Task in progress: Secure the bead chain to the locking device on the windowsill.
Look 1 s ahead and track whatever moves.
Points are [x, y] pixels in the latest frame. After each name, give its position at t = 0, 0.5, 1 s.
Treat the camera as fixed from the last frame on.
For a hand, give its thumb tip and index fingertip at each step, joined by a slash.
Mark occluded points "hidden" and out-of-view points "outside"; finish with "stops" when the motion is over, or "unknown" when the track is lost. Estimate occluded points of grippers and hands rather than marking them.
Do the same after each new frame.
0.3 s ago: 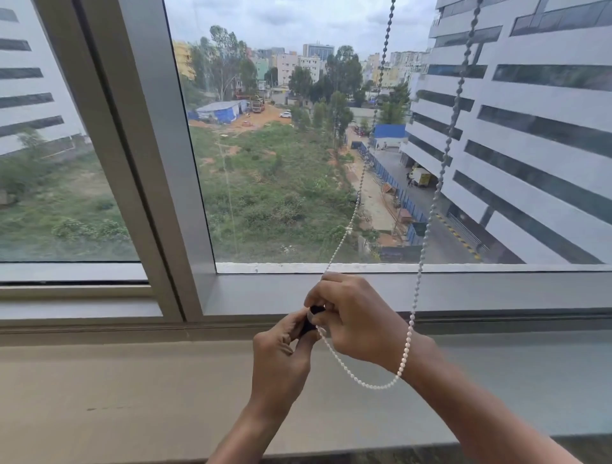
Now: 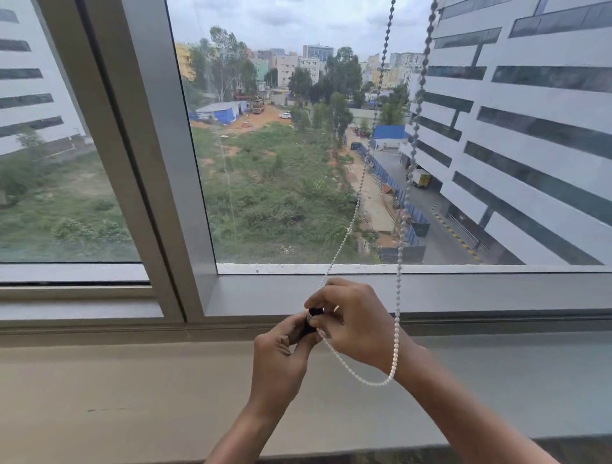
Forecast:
small black locking device: [312, 320] [316, 330] [320, 341]
left hand: [316, 333]/[319, 309] [321, 345]/[323, 328] [323, 356]/[327, 341]
right hand: [317, 318]/[309, 307] [327, 335]/[322, 326] [322, 350]/[320, 338]

